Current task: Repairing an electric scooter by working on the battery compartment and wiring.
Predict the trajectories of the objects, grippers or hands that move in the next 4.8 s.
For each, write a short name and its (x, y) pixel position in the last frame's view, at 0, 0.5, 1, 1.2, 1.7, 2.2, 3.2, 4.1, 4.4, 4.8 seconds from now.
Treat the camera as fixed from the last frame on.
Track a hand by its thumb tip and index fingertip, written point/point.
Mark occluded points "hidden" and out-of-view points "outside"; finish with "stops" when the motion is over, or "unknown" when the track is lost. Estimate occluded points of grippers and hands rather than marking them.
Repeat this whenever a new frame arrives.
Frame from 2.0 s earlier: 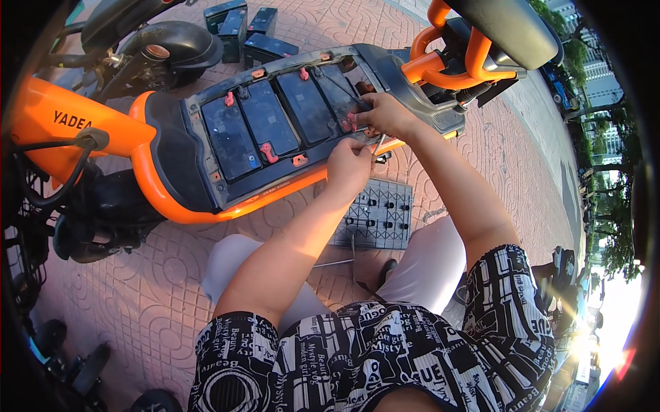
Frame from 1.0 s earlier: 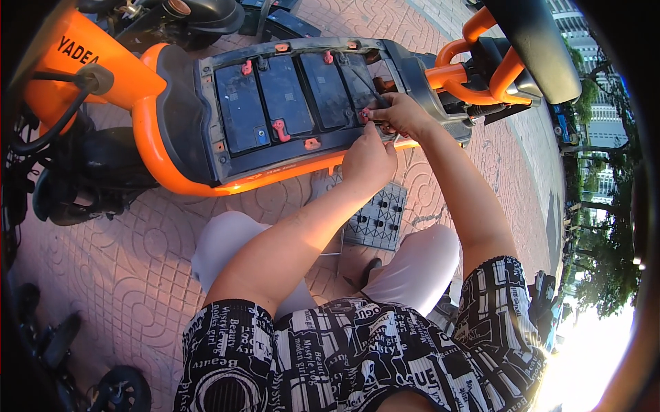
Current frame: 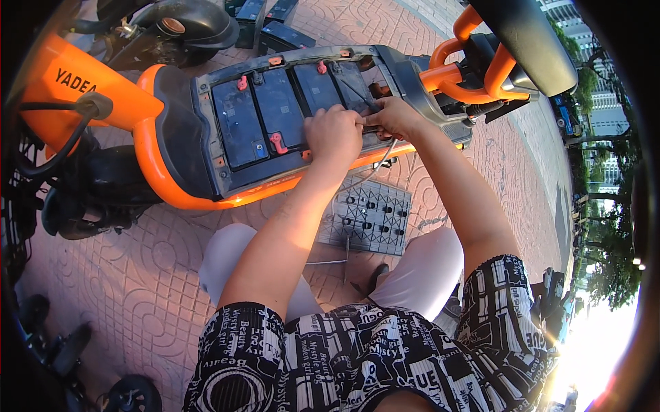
red and black handled screwdriver: (370, 103) (377, 93) (364, 106) (362, 105) (361, 104) (361, 104) (390, 121) (405, 124) (405, 127) (399, 114)
left hand: (358, 125)/(358, 123) (359, 109)/(353, 107) (353, 119)/(351, 116) (354, 118)/(351, 114) (353, 123)/(350, 120) (351, 121)/(349, 120) (353, 120)/(351, 120) (353, 117)/(354, 117) (352, 122)/(355, 122) (354, 115)/(356, 114)
right hand: (362, 123)/(364, 119) (363, 118)/(368, 109) (355, 125)/(358, 121) (354, 122)/(357, 123) (355, 125)/(358, 114) (355, 124)/(360, 122) (389, 133)/(389, 124) (420, 135)/(420, 122) (420, 135)/(418, 124) (415, 123)/(413, 113)

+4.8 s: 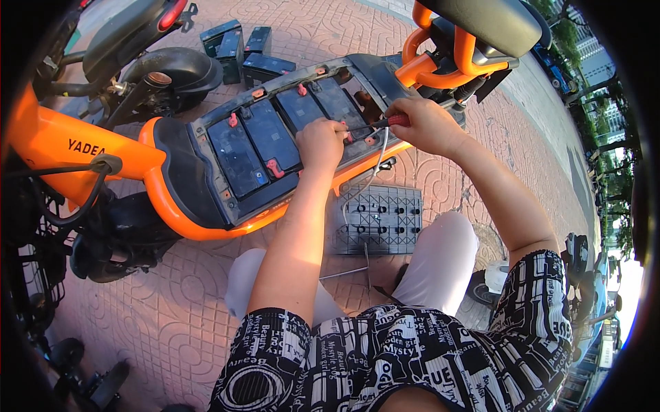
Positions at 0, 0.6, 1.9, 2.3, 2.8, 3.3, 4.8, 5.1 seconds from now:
red and black handled screwdriver: (382, 124) (382, 126) (360, 121) (365, 120) (372, 117) (364, 120) stops
right hand: (398, 128)/(396, 119) (393, 136)/(390, 127) (368, 125)/(366, 105) (374, 114)/(376, 105) (379, 111)/(384, 100) (370, 113)/(378, 107) (369, 123)/(377, 108) (365, 121)/(372, 104)

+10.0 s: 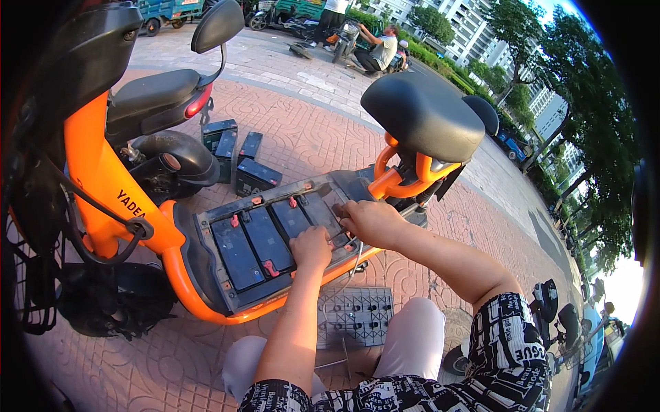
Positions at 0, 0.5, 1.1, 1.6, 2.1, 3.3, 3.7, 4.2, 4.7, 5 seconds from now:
right hand: (348, 231)/(353, 216) (348, 229)/(350, 214) (346, 232)/(351, 215) (350, 227)/(351, 213) (356, 234)/(351, 230) (359, 248)/(362, 233) (359, 239)/(361, 230) (363, 238)/(363, 232) (355, 241)/(362, 230) (350, 241)/(362, 230)

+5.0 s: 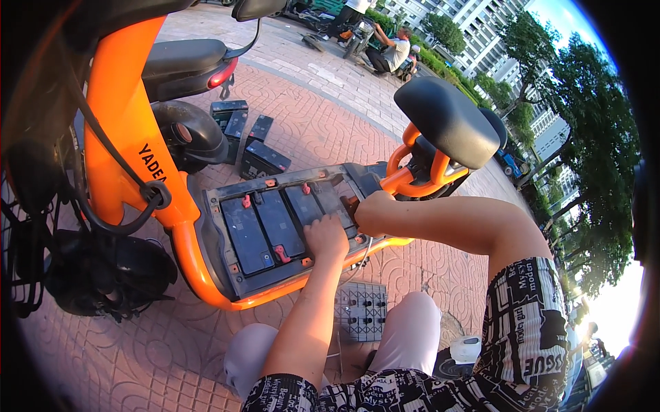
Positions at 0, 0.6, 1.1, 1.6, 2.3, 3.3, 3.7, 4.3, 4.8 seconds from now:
left hand: (336, 229)/(335, 225) (336, 227)/(335, 225) (338, 225)/(337, 223) (337, 226)/(336, 225) (338, 226)/(336, 225) (335, 226)/(336, 224) (334, 234)/(332, 229) (326, 236)/(323, 224) (324, 226)/(322, 220)
right hand: (360, 233)/(372, 223) (357, 232)/(371, 225) (359, 233)/(371, 224) (358, 234)/(371, 225) (368, 234)/(372, 227) (369, 235)/(368, 228) (363, 233)/(363, 229) (390, 274)/(393, 283) (396, 286)/(397, 287)

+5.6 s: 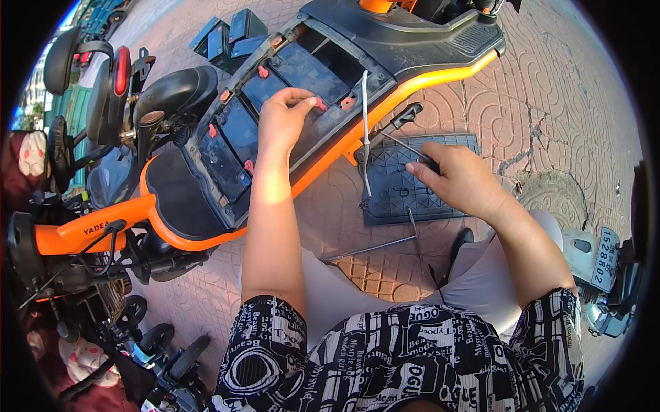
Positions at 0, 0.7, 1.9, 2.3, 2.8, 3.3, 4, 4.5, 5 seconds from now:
red and black handled screwdriver: (423, 158) (473, 110) (504, 127) (456, 117) (450, 118) (444, 118) (470, 101) (459, 103) (416, 110)
light grey battery cable: (366, 136) (366, 136) (366, 136) (366, 136) (366, 136) (366, 136) (366, 136) (379, 157) (277, 138)
small terminal screw: hidden hidden hidden hidden hidden (410, 134) (431, 120) (419, 119) (387, 127)
left hand: (315, 99)/(313, 98) (327, 92)/(309, 87) (431, 169)/(426, 154) (437, 156)/(433, 154) (405, 129)/(417, 129) (398, 136)/(411, 135) (409, 164)/(414, 169) (394, 176)/(397, 179) (240, 182)/(247, 171)
right hand: (414, 169)/(430, 166) (456, 118)/(460, 125) (508, 148)/(493, 155) (461, 133)/(462, 141) (432, 140)/(434, 134) (425, 144)/(422, 138) (434, 129)/(439, 124) (424, 127)/(430, 124) (390, 131)/(396, 131)

